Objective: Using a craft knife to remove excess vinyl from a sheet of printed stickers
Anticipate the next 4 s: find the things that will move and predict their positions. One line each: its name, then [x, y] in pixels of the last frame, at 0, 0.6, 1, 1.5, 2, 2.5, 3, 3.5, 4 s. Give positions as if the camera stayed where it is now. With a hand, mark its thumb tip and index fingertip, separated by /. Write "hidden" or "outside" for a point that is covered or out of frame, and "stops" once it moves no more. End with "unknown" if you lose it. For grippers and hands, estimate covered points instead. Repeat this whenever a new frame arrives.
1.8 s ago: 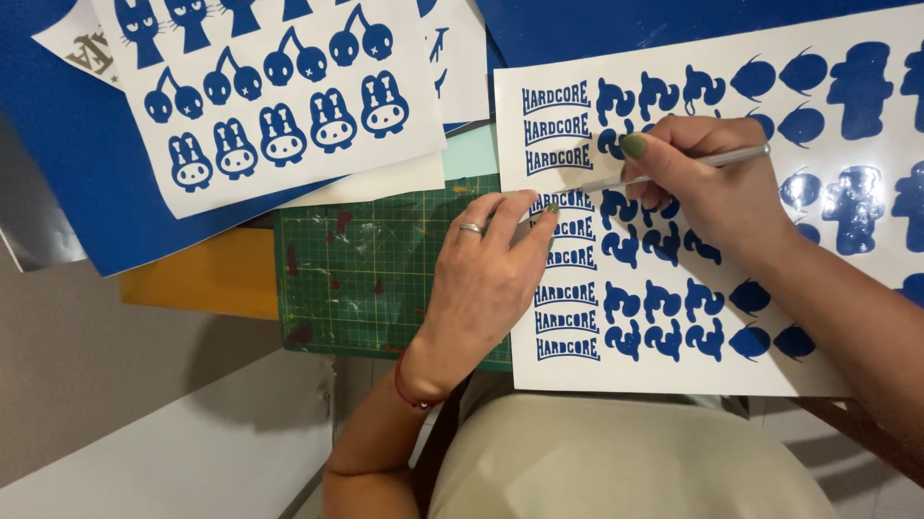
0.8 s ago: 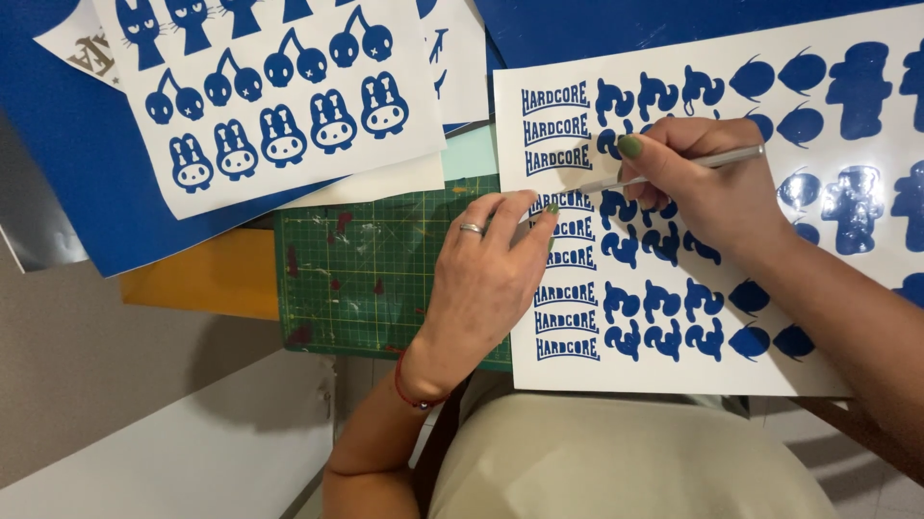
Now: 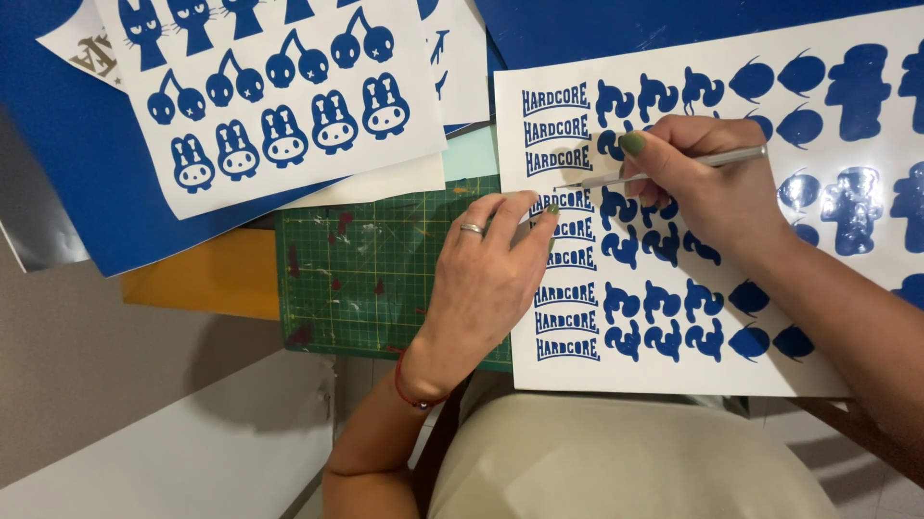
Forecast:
silver craft knife: [660, 170] [675, 173] [683, 158] [678, 159] [690, 165] [680, 169] [679, 171] [684, 164] [688, 163]
left hand: [545, 232]/[552, 212] [556, 210]/[549, 225] [554, 204]/[538, 195] [556, 206]/[547, 204] [552, 206]/[547, 202] [554, 212]/[556, 198] [556, 211]/[561, 199] [557, 213]/[565, 192] [556, 203]/[554, 196]
right hand: [631, 138]/[622, 175] [639, 140]/[637, 181] [664, 113]/[654, 165] [656, 113]/[644, 169] [623, 146]/[629, 184] [614, 157]/[614, 180] [612, 160]/[611, 178] [622, 150]/[618, 171] [639, 131]/[626, 180]

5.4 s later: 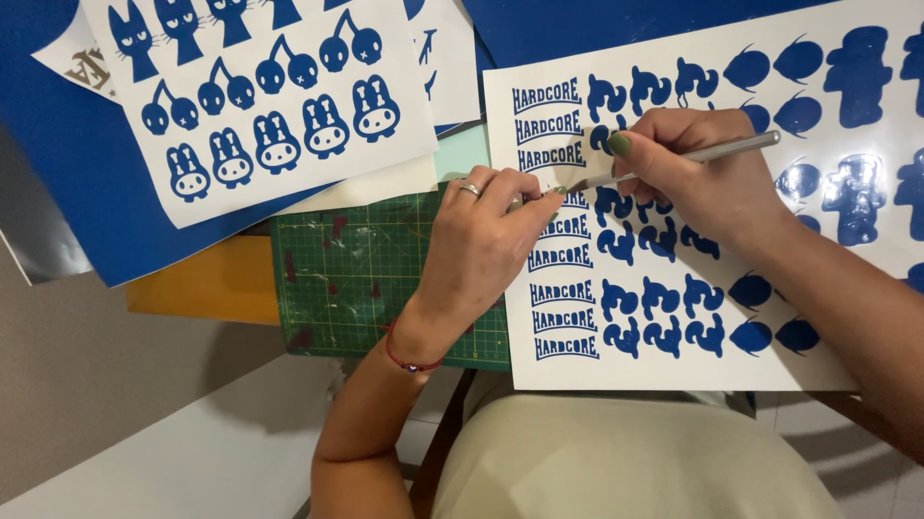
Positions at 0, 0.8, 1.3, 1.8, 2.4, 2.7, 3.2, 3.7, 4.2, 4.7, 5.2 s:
silver craft knife: [670, 163] [683, 156] [769, 116] [731, 149] [692, 181] [691, 182] [687, 183] [686, 181] [696, 181] [697, 196] [689, 198]
left hand: [553, 206]/[555, 197] [562, 211]/[553, 189] [546, 206]/[542, 206] [539, 207]/[543, 203] [555, 212]/[556, 195] [553, 212]/[559, 190] [556, 213]/[558, 192] [559, 218]/[565, 199] [563, 218]/[565, 205] [563, 219]/[552, 220] [560, 218]/[553, 228]
right hand: [615, 137]/[614, 170] [630, 127]/[627, 166] [726, 64]/[726, 123] outside [666, 139]/[650, 182] [661, 141]/[648, 181] [654, 147]/[641, 179] [653, 150]/[638, 179] [662, 148]/[650, 182] [655, 158]/[651, 198] [648, 165]/[647, 204]

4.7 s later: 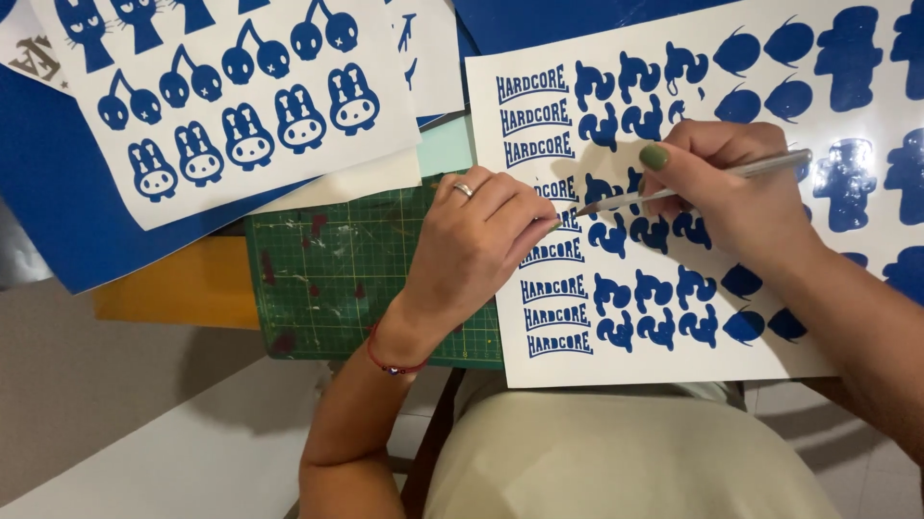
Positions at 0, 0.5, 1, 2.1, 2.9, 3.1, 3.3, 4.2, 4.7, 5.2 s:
silver craft knife: [690, 185] [683, 187] [680, 185] [685, 192] [673, 194] stops
left hand: [554, 212]/[543, 212] [551, 211]/[544, 222] [552, 238]/[558, 220] [552, 234]/[544, 234] [547, 236]/[549, 223] [548, 237]/[550, 221] [556, 243]/[555, 223] [543, 237]/[554, 220] stops
right hand: [648, 147]/[643, 188] [640, 154]/[640, 194] [639, 153]/[635, 193] [644, 171]/[630, 200] [630, 169]/[623, 201] [629, 169]/[622, 200] [628, 170]/[621, 201] [626, 170]/[617, 201] [634, 165]/[620, 197] [627, 167]/[616, 202]

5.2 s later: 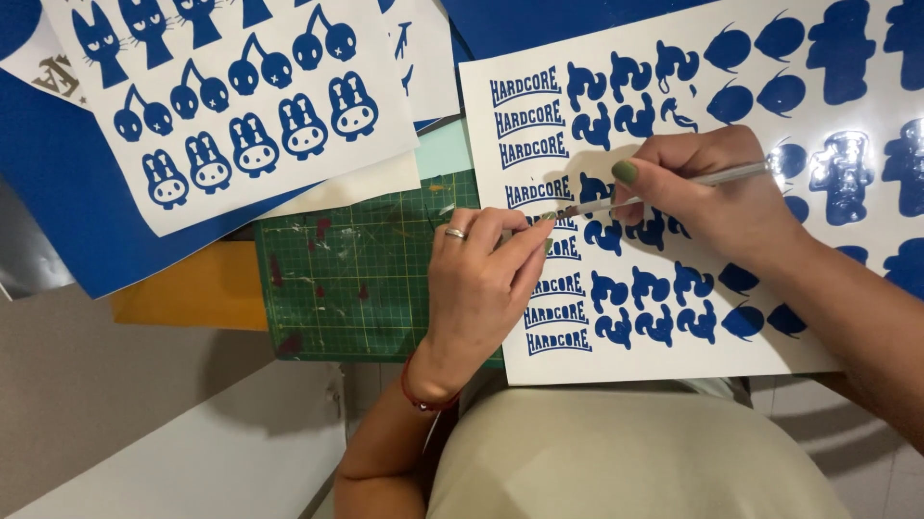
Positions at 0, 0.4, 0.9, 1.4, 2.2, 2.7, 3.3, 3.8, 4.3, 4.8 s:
silver craft knife: [663, 189] [667, 186] [668, 190] [642, 199] [640, 181] [639, 182] [639, 213] [649, 198] stops
left hand: [545, 238]/[550, 219] [543, 238]/[546, 219] [520, 232]/[518, 228] [513, 235]/[513, 232] [508, 229]/[507, 225] [507, 228]/[505, 224] [527, 241]/[520, 238] [527, 235]/[521, 230] [527, 233]/[529, 226] [526, 236]/[530, 222]
right hand: [619, 166]/[611, 200] [626, 166]/[615, 195] [637, 172]/[620, 200] [622, 167]/[614, 203] [626, 157]/[611, 181] [624, 159]/[611, 186] [620, 188]/[609, 217] [624, 165]/[616, 205] stops

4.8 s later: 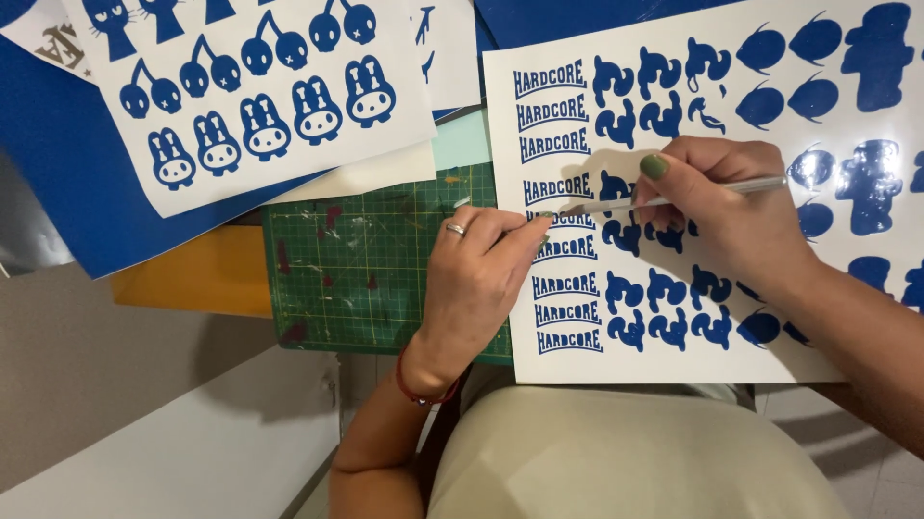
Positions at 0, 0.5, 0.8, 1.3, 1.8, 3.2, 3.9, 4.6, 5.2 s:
silver craft knife: [671, 198] [666, 206] [665, 206] [659, 202] [658, 203] [648, 209] [646, 207] [650, 215] [647, 225]
left hand: [540, 232]/[546, 219] [546, 235]/[542, 212] [540, 236]/[532, 228] [533, 230]/[531, 221] [540, 228]/[542, 224] [524, 229]/[525, 224] [529, 234]/[536, 219] [532, 239]/[529, 228] [480, 245]/[439, 263]
right hand: [649, 160]/[634, 203] [648, 169]/[635, 203] [646, 179]/[631, 206] [636, 169]/[624, 204] [631, 174]/[618, 203] [626, 178]/[613, 211] [624, 181]/[611, 212] [629, 190]/[613, 214] [620, 202]/[614, 224]

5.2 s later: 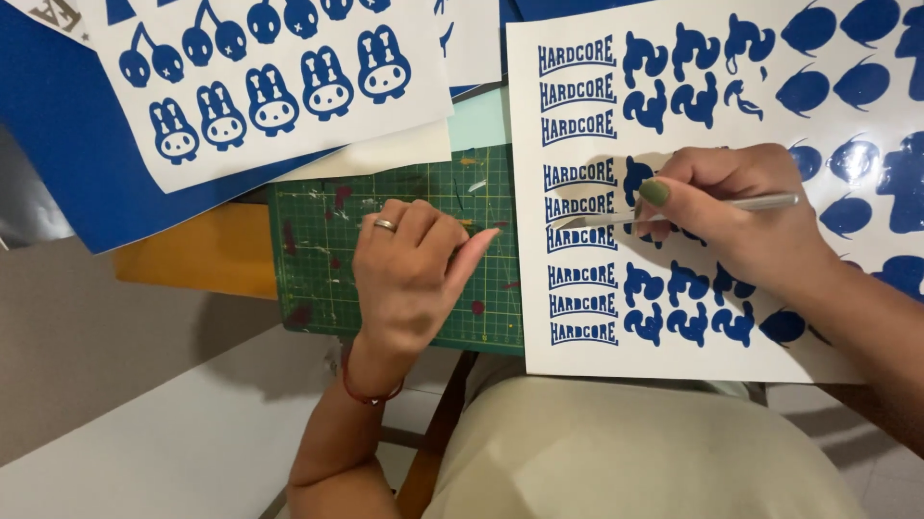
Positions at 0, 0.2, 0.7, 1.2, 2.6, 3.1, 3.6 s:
silver craft knife: [674, 213] [670, 213] [662, 216] [667, 214] [648, 240] [660, 218] [637, 228]
left hand: [496, 230]/[453, 248] [475, 215]/[483, 215] [508, 229]/[516, 226] [525, 233]/[527, 231] [517, 233]/[508, 233] [489, 238]/[499, 232] [481, 243]/[502, 239]
right hand: [647, 188]/[639, 212] [645, 190]/[634, 211] [638, 198]/[625, 217] [643, 191]/[634, 215] [627, 259]/[614, 253] [640, 206]/[620, 214] [627, 224]/[600, 229]

